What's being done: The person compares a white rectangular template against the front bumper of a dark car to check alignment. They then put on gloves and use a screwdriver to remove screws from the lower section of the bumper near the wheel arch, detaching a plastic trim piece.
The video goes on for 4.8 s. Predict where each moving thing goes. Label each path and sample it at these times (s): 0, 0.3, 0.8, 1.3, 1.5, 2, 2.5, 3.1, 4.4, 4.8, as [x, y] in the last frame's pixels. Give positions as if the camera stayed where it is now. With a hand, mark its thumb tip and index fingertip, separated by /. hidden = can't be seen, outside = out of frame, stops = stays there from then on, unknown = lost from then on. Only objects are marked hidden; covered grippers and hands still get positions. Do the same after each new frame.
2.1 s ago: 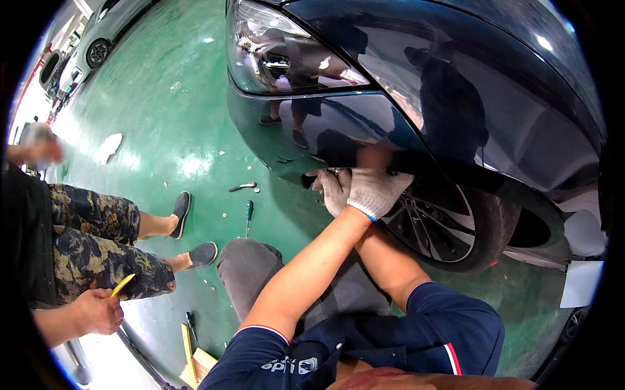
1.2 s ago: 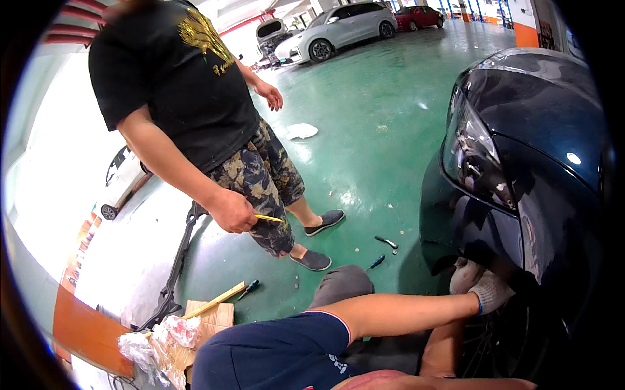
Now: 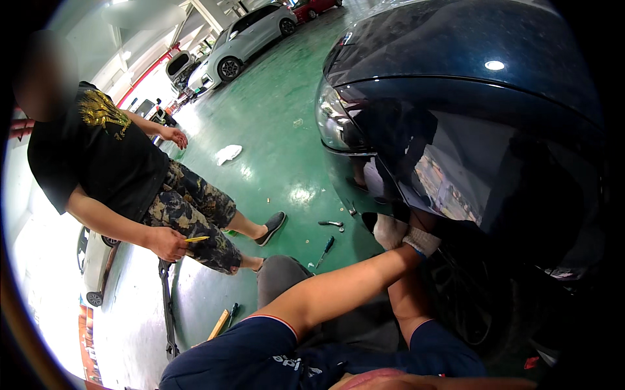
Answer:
left hand: [440, 219]/[437, 218] [436, 217]/[433, 217] [437, 220]/[433, 221] [442, 231]/[435, 229] [439, 225]/[436, 214] [449, 214]/[443, 198] [388, 241]/[385, 224] [423, 250]/[420, 255] [416, 218]/[416, 201] [401, 244]/[407, 231]
right hand: [380, 212]/[377, 200] [372, 211]/[371, 198] [378, 207]/[375, 194] [382, 209]/[379, 202] [383, 212]/[379, 209] [381, 204]/[385, 192] [406, 225]/[412, 225] [421, 221]/[431, 198] [410, 213]/[423, 194] [422, 235]/[416, 231]

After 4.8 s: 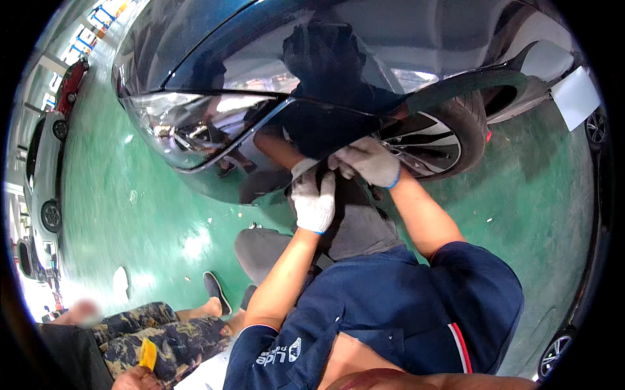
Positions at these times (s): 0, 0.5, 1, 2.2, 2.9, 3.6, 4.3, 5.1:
left hand: [328, 176]/[319, 163] [340, 206]/[327, 184] [310, 167]/[303, 168] [307, 161]/[304, 165] [314, 169]/[311, 171] [315, 168]/[310, 170] [309, 155]/[304, 154] [306, 161]/[301, 159]
right hand: [339, 150]/[329, 154] [448, 147]/[428, 139] [313, 159]/[311, 146] [297, 140]/[286, 122] [321, 153]/[309, 137] [312, 163]/[302, 146] [309, 158]/[299, 141] [345, 121]/[317, 111]

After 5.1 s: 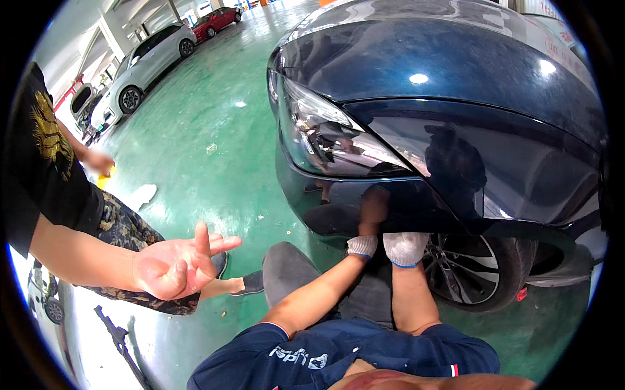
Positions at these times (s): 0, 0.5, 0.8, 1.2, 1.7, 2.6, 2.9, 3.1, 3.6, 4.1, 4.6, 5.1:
left hand: [375, 228]/[371, 224] [371, 231]/[370, 231] [370, 232]/[371, 229] [367, 236]/[365, 239] [366, 240]/[364, 243] [362, 239]/[360, 241] [364, 238]/[360, 241] [365, 237]/[361, 241] [362, 239]/[360, 242] [370, 238]/[364, 239] stops
right hand: [429, 214]/[416, 194] [381, 225]/[387, 205] [369, 227]/[373, 214] [369, 226]/[372, 210] [367, 229]/[369, 206] [353, 234]/[345, 228] [350, 233]/[346, 227] [351, 234]/[348, 230] [352, 234]/[344, 228] [349, 238]/[353, 240] [355, 234]/[356, 233] [354, 235]/[356, 238]

